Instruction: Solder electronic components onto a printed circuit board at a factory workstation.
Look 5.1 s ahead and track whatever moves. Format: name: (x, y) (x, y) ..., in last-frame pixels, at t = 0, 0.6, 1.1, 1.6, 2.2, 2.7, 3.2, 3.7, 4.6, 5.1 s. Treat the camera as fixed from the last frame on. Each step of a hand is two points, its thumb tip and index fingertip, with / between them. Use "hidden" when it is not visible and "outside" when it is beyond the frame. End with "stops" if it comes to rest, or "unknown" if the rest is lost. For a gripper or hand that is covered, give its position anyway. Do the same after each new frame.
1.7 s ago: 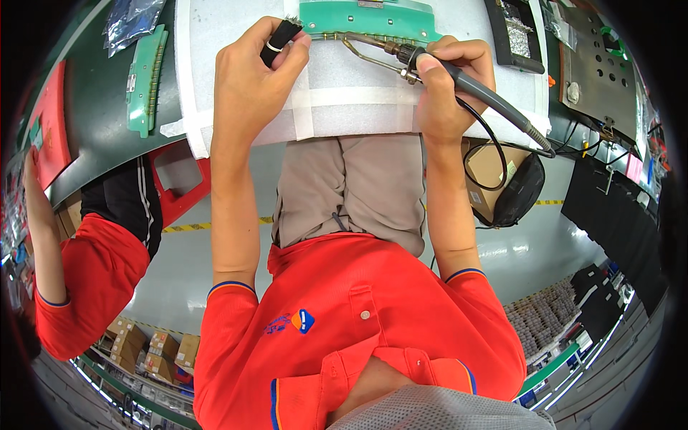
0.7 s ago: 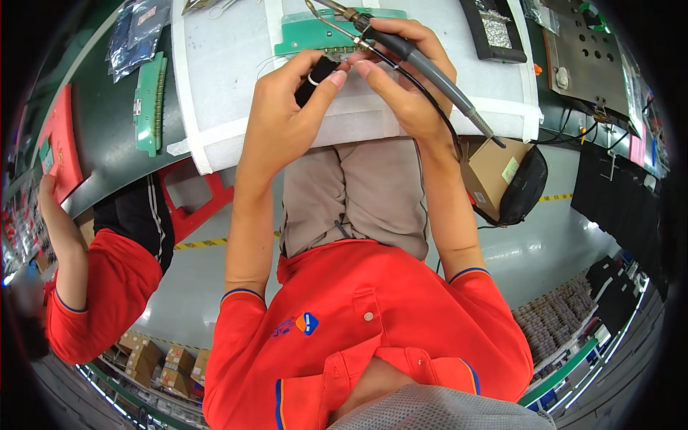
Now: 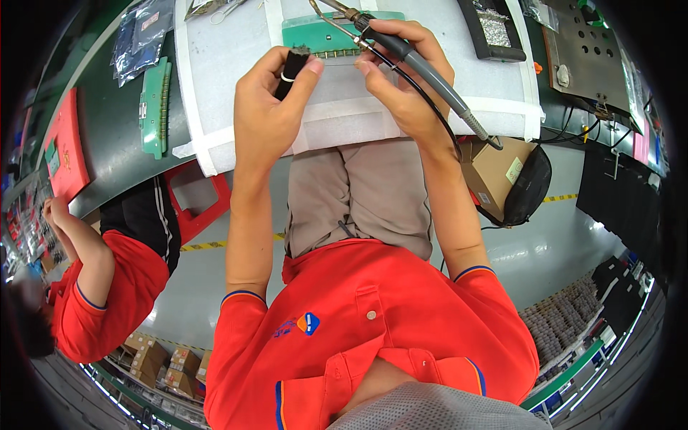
gray soldering iron with solder feed tube: (413, 58) (436, 81) (432, 78) (436, 76) (419, 57) (418, 57) (418, 58) (449, 89) (445, 83) (417, 61)
banded bundle of black wires: (290, 73) (277, 69) (279, 69) (278, 67) (331, 81) (313, 80) (305, 74) (292, 65) (291, 66) (285, 79)
left hand: (316, 63)/(310, 68) (302, 59)/(290, 68) (303, 61)/(291, 69) (301, 58)/(290, 66) (346, 86)/(347, 75) (338, 76)/(332, 71) (329, 68)/(324, 69) (313, 58)/(301, 63) (312, 58)/(300, 63) (312, 66)/(305, 67)
right hand: (361, 63)/(376, 25) (406, 69)/(423, 65) (401, 64)/(419, 62) (408, 62)/(427, 58) (361, 63)/(381, 19) (367, 62)/(388, 22) (368, 66)/(393, 24) (423, 74)/(435, 72) (421, 69)/(432, 69) (377, 54)/(391, 32)

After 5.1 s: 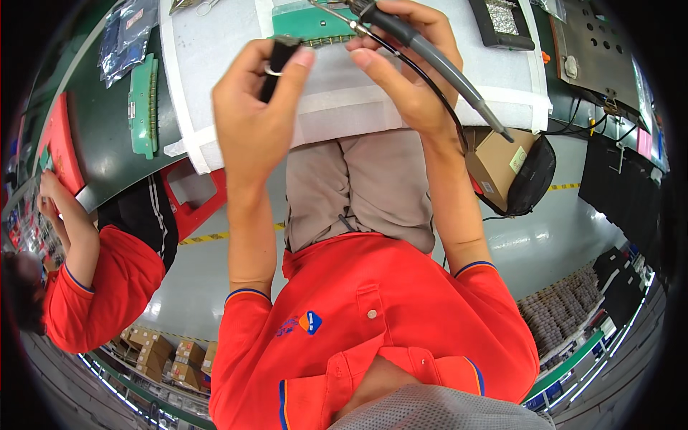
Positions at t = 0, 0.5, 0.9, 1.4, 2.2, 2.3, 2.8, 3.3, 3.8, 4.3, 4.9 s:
gray soldering iron with solder feed tube: (420, 46) (423, 43) (424, 41) (461, 63) (458, 72) (460, 71) (460, 62) (435, 45) (470, 76) (464, 78) (474, 77)
banded bundle of black wires: (275, 69) (310, 65) (297, 63) (289, 55) (291, 54) (291, 54) (231, 68) (323, 66) (290, 58) stops
left hand: (305, 53)/(297, 55) (341, 57)/(334, 54) (325, 55)/(319, 53) (311, 47)/(302, 51) (312, 48)/(302, 52) (313, 49)/(301, 52) (264, 51)/(255, 56) (351, 60)/(341, 57) (313, 48)/(302, 49) stops
right hand: (376, 39)/(391, 15) (363, 48)/outside (366, 44)/outside (433, 39)/(443, 37) (428, 54)/(440, 53) (430, 54)/(442, 54) (433, 44)/(440, 37) (389, 59)/(419, 8) (446, 52)/(456, 49) (439, 61)/(449, 61) (451, 58)/(460, 50)

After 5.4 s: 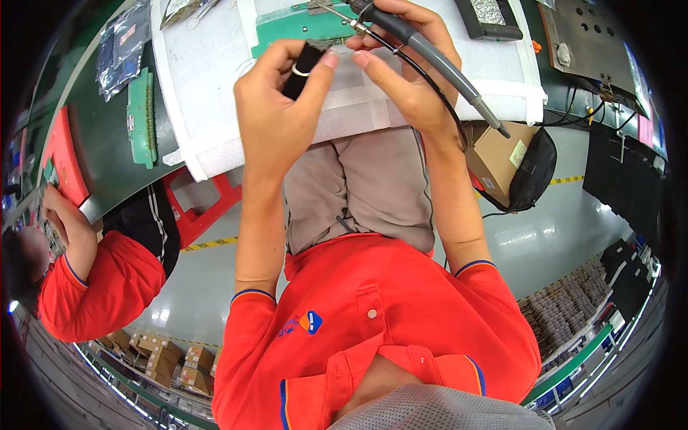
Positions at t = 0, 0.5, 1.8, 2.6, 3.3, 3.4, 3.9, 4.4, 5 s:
gray soldering iron with solder feed tube: (419, 44) (457, 50) (468, 73) (445, 50) (466, 53) (471, 59) (475, 70) (479, 72) (490, 80)
banded bundle of black wires: (303, 69) (289, 65) (292, 62) (344, 75) (301, 59) (302, 56) (304, 55) (303, 55) (313, 56)
left hand: (330, 58)/(319, 56) (311, 54)/(301, 56) (313, 53)/(300, 55) (369, 72)/(358, 68) (326, 46)/(315, 49) (325, 46)/(313, 49) (326, 45)/(313, 50) (326, 45)/(314, 49) (334, 44)/(319, 45)
right hand: (362, 49)/(383, 1) (425, 30)/(430, 19) (441, 53)/(450, 50) (393, 54)/(414, 9) (441, 57)/(460, 31) (442, 45)/(444, 34) (450, 54)/(453, 51) (453, 56)/(455, 52) (469, 64)/(469, 59)

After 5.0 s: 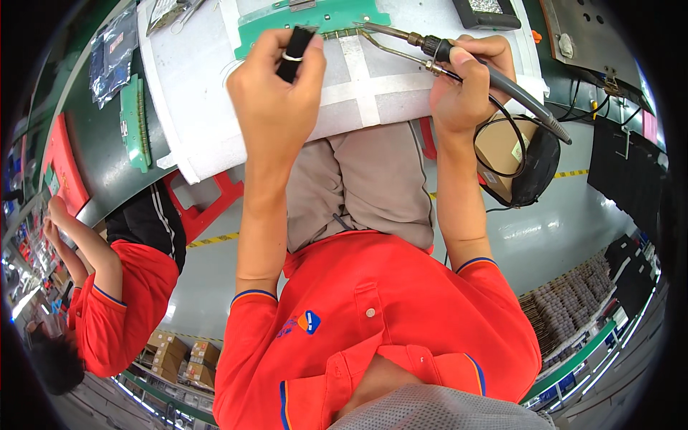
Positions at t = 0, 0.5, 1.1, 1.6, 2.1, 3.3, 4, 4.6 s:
gray soldering iron with solder feed tube: (484, 71) (477, 66) (479, 68) (484, 73) (487, 77) (491, 68) (481, 56) (480, 52)
banded bundle of black wires: (294, 55) (300, 50) (301, 47) (256, 55) (311, 46) (212, 62) (224, 53) (223, 60)
left hand: (314, 41)/(300, 43) (322, 41)/(310, 45) (325, 38)/(311, 39) (278, 36)/(270, 42) (335, 38)/(321, 42) (246, 41)/(237, 48) (267, 49)/(234, 67) (271, 47)/(247, 67)
right hand: (461, 54)/(460, 50) (453, 50)/(453, 47) (454, 50)/(453, 47) (463, 55)/(462, 50) (466, 57)/(465, 54) (476, 48)/(474, 45) (482, 41)/(481, 40) (483, 40)/(483, 40)

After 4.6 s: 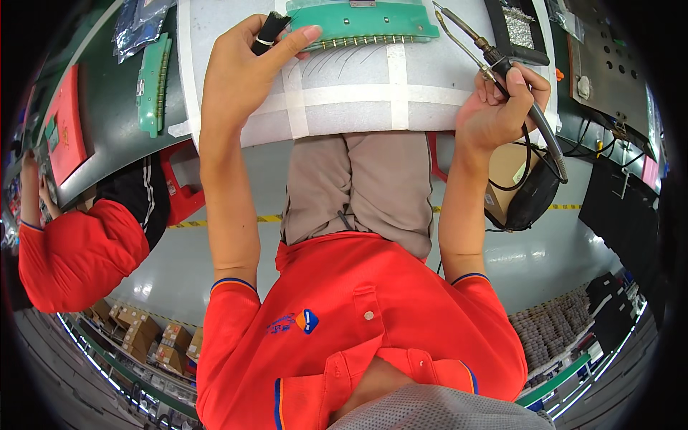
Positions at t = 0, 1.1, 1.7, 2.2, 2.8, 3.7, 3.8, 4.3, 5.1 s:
gray soldering iron with solder feed tube: (512, 81) (512, 80) (511, 78) (516, 77) (482, 60) (471, 79) (479, 91) stops
banded bundle of black wires: (268, 34) (92, 144) (134, 99) (234, 44) (335, 43) (304, 52) (303, 53) (311, 50) (298, 46)
green circuit board fixture with clip: (362, 20) (98, 99) stops
green circuit board fixture with clip: (152, 85) (152, 85) (150, 72) (288, 30) (396, 27) stops
left hand: (321, 33)/(287, 47) (92, 135)/(101, 138) (161, 89)/(133, 90) (270, 59)/(249, 15) (359, 50)/(341, 49) (325, 49)/(314, 50) (326, 52)/(316, 51) (330, 51)/(321, 47) (318, 43)/(308, 39)
right hand: (516, 71)/(516, 71) (519, 73)/(517, 73) (519, 71)/(514, 72) (524, 70)/(524, 71) (442, 50)/(463, 26) (440, 57)/(454, 48) (449, 67)/(462, 64) (453, 72)/(463, 74) (456, 68)/(465, 68)

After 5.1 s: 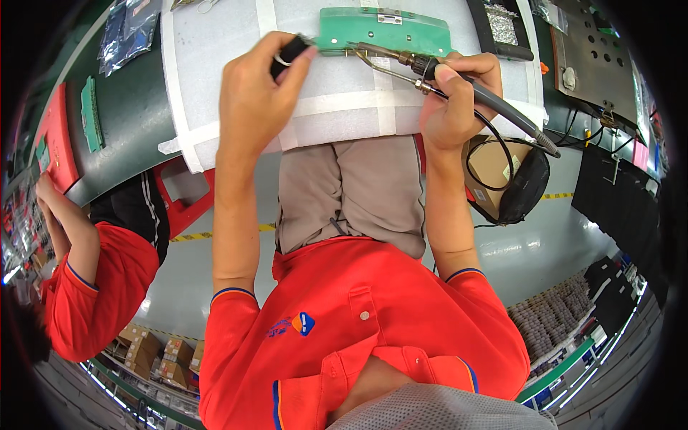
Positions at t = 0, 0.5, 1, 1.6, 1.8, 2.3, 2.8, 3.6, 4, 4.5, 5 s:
gray soldering iron with solder feed tube: (471, 90) (444, 62) (442, 62) (450, 70) (479, 84) (472, 92) (477, 96) (461, 68) (456, 71) (478, 93) (481, 97)
banded bundle of black wires: (287, 57) (330, 75) (341, 78) (303, 60) (305, 60) (311, 61) (313, 60) (344, 79) (353, 82) (310, 62) (312, 61)
left hand: (307, 53)/(297, 49) (355, 76)/(352, 74) (364, 80)/(351, 79) (331, 55)/(316, 63) (331, 56)/(316, 63) (336, 58)/(317, 65) (337, 59)/(318, 68) (363, 84)/(370, 78) (375, 88)/(373, 84) (336, 56)/(320, 64) (337, 59)/(322, 65)
right hand: (443, 72)/(453, 71) (390, 60)/(417, 16) (387, 60)/(413, 17) (407, 56)/(423, 31) (448, 62)/(455, 51) (449, 76)/(456, 75) (455, 79)/(462, 78) (405, 65)/(433, 25) (406, 64)/(430, 25) (450, 68)/(460, 62) (454, 79)/(465, 82)

